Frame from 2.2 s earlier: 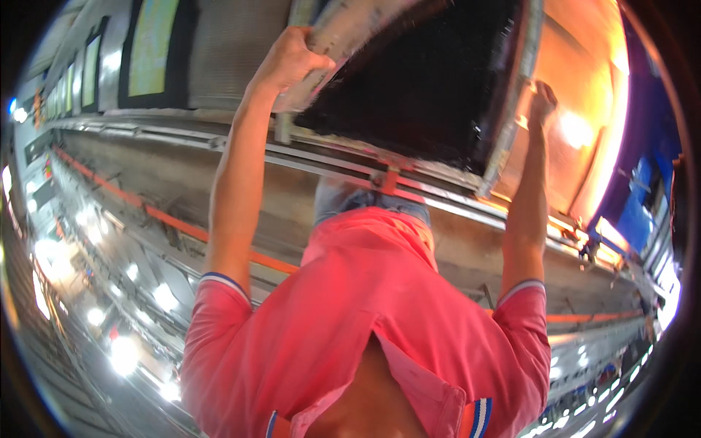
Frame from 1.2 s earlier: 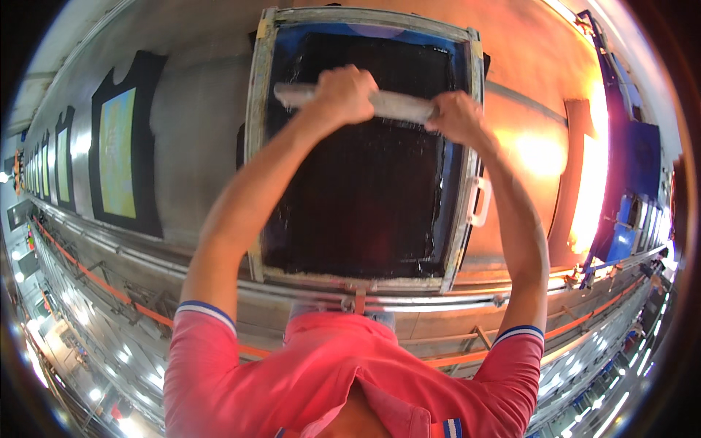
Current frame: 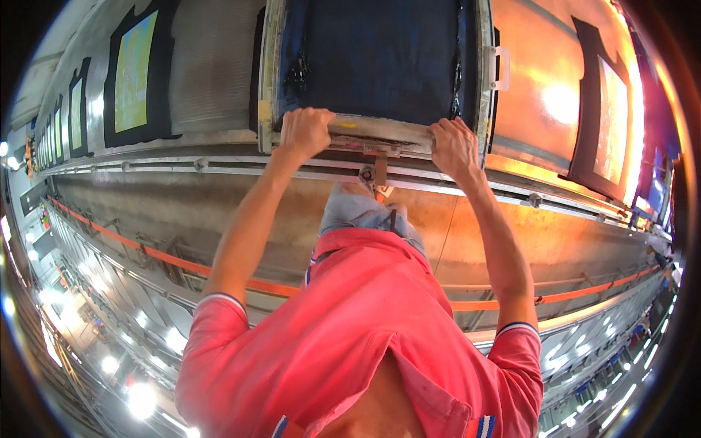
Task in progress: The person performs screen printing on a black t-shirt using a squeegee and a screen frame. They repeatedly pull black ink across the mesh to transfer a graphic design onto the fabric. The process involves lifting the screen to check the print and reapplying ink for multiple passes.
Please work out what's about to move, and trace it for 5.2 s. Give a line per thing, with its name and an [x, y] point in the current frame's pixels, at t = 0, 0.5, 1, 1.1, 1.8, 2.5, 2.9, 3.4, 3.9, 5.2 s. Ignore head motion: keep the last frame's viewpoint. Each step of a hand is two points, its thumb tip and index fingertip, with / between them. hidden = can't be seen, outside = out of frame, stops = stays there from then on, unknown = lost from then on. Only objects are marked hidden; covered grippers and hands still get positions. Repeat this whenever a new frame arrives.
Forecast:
wooden squeegee: [378, 130] outside outside [379, 21] [372, 139] [370, 125] [370, 118] [379, 50] hidden [370, 101]
left hand: [321, 124]/[332, 116] outside outside [326, 21]/[336, 15] [310, 139]/[322, 124] outside [316, 115]/[331, 104] [325, 51]/[334, 44] outside [351, 105]/[357, 97]
right hand: [438, 136]/[435, 132] outside outside [447, 31]/[443, 25] [438, 145]/[434, 142] outside [443, 125]/[432, 114] [453, 59]/[440, 53] outside [499, 61]/[515, 58]

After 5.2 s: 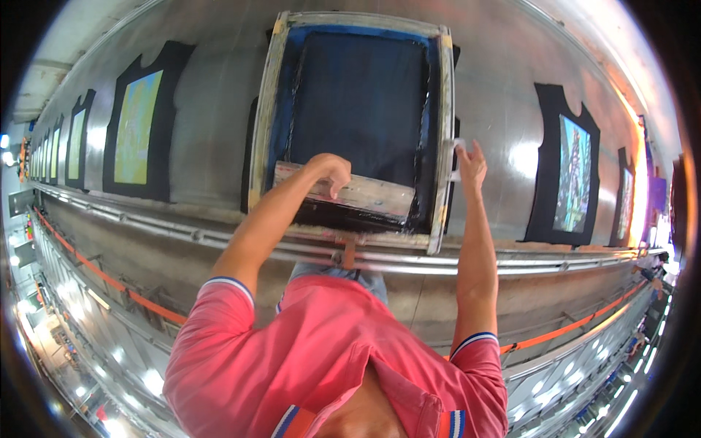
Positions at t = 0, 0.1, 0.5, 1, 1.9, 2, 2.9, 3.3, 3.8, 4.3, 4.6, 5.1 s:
wooden squeegee: [344, 191] [349, 162] [370, 29] [354, 120] [325, 225] [327, 221] [388, 262] [393, 261] [381, 257] [344, 257] [348, 266] [340, 266]
screen printing frame with white handle: [356, 120] [358, 118] [363, 119] [358, 131] [333, 129] [336, 125] [402, 152] [402, 150] [391, 151] [360, 146] [355, 144] [350, 146]
left hand: [328, 195]/[333, 186] [332, 165]/[337, 155] [359, 27]/[368, 21] [342, 119]/[354, 114] [321, 230]/[326, 218] [324, 227]/[330, 215] [363, 251]/[374, 242] [373, 261]/[383, 251] [363, 263]/[371, 249] [325, 260]/[332, 246] [329, 269]/[339, 254] [324, 270]/[332, 254]
right hand: [458, 146]/[474, 139] [454, 145]/[463, 139] [466, 150]/[469, 149] [467, 138]/[471, 137] [487, 109]/[486, 115] [483, 106]/[482, 112] [497, 173]/[491, 170] [498, 177]/[494, 172] [485, 178]/[481, 169] [476, 180]/[472, 177] [474, 187]/[473, 184] [470, 189]/[471, 182]

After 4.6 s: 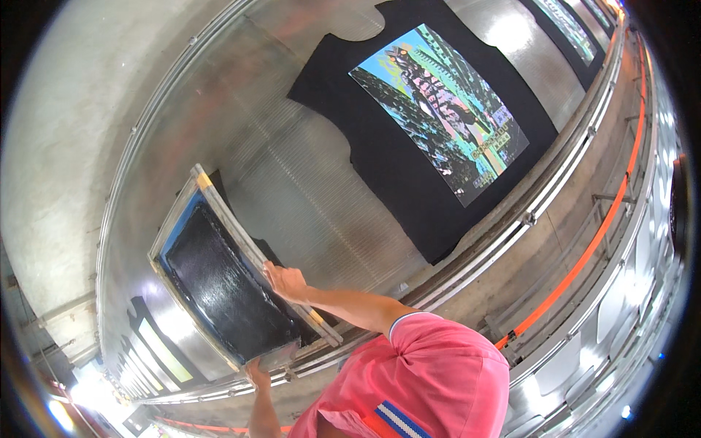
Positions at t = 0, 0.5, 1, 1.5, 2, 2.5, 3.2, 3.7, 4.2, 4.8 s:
wooden squeegee: [275, 359] [271, 362] [266, 350] [268, 342] [280, 351] [262, 335] [183, 244] [205, 268] [277, 354] [184, 245]
screen printing frame with white handle: [228, 283] [228, 284] [226, 282] [234, 273] [245, 271] [243, 263] [252, 282] stops
left hand: [262, 369]/[259, 358] [261, 370]/[257, 360] [261, 357]/[255, 351] [266, 354]/[260, 347] [269, 361]/[270, 351] [251, 347]/[250, 338] [177, 264]/[174, 257] [193, 287]/[195, 277] [257, 362]/[256, 351] [175, 263]/[174, 253]
right hand: [265, 273]/[268, 268] [265, 277]/[266, 268] [260, 266]/[264, 260] [267, 252]/[268, 246] [276, 244]/[277, 239] [280, 242]/[280, 237] [201, 230]/[199, 221] [225, 250]/[221, 244] [297, 339]/[293, 336] [201, 225]/[197, 217]

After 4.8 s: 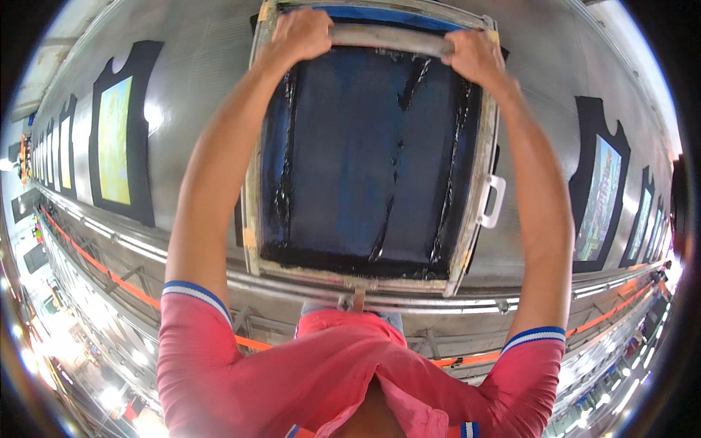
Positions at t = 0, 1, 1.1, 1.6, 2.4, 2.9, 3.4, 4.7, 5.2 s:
wooden squeegee: [378, 38] [350, 267] [346, 281] [379, 40] [351, 245] [365, 132] hidden [363, 216] [394, 11]
screen printing frame with white handle: [369, 142] [369, 142] [369, 142] [369, 142] [369, 142] [369, 142] [369, 142] [374, 128] [387, 144]
left hand: [323, 38]/[330, 26] [300, 263]/[312, 247] [296, 272]/[308, 257] [323, 48]/[323, 32] [299, 238]/[312, 222] [305, 131]/[316, 119] [320, 28]/[325, 23] [343, 220]/[349, 204] [375, 3]/outside
right hand: [448, 56]/[449, 45] [408, 276]/[404, 264] [405, 289]/[401, 276] [448, 63]/[445, 51] [424, 248]/[412, 235] [447, 145]/[436, 132] [455, 55]/[452, 44] [490, 173]/[502, 163] [503, 189]/[507, 180]

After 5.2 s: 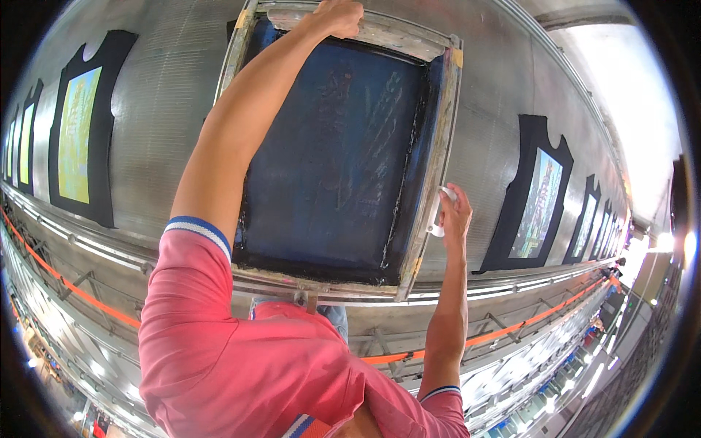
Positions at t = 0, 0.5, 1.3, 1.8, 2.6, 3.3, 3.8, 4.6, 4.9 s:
wooden squeegee: [359, 32] [331, 128] [293, 266] [299, 249] [238, 211] [205, 204] [187, 207] [187, 220] [186, 212]
screen printing frame with white handle: [337, 151] [330, 155] [324, 140] [323, 133] [257, 106] [234, 115] [212, 110] stops
left hand: [344, 23]/[353, 15] [315, 130]/[333, 120] [287, 273]/[295, 258] [285, 254]/[290, 239] [221, 213]/[231, 203] [194, 206]/[195, 194] [170, 211]/[176, 201] [174, 219]/[176, 209] [172, 213]/[173, 203]
right hand: [442, 192]/[446, 185] [446, 181]/[450, 172] [475, 171]/[479, 162] [446, 150]/[447, 142] [342, 131]/[345, 127] [314, 135]/[314, 130] [300, 141]/[301, 132] stops

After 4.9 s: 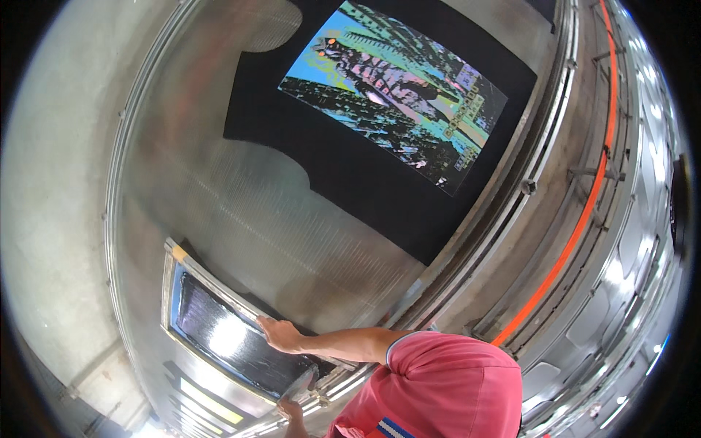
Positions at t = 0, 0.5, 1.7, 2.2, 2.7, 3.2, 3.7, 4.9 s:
wooden squeegee: [298, 389] [291, 384] [301, 377] [241, 357] [176, 298] [238, 346] [300, 385] [271, 369]
screen printing frame with white handle: [239, 334] [241, 338] [251, 318] [264, 315] stops
left hand: [290, 400]/[286, 393] [291, 393]/[283, 389] [294, 389]/[292, 381] [236, 365]/[236, 359] [175, 318]/[174, 312] [230, 361]/[229, 350] [287, 394]/[285, 387] [261, 380]/[260, 371]
right hand: [268, 330]/[260, 319] [262, 325]/[259, 319] [267, 301]/[266, 297] [256, 347]/[251, 339] [184, 280]/[176, 269] [249, 328]/[244, 325] [317, 371]/[312, 368] [284, 353]/[280, 352]

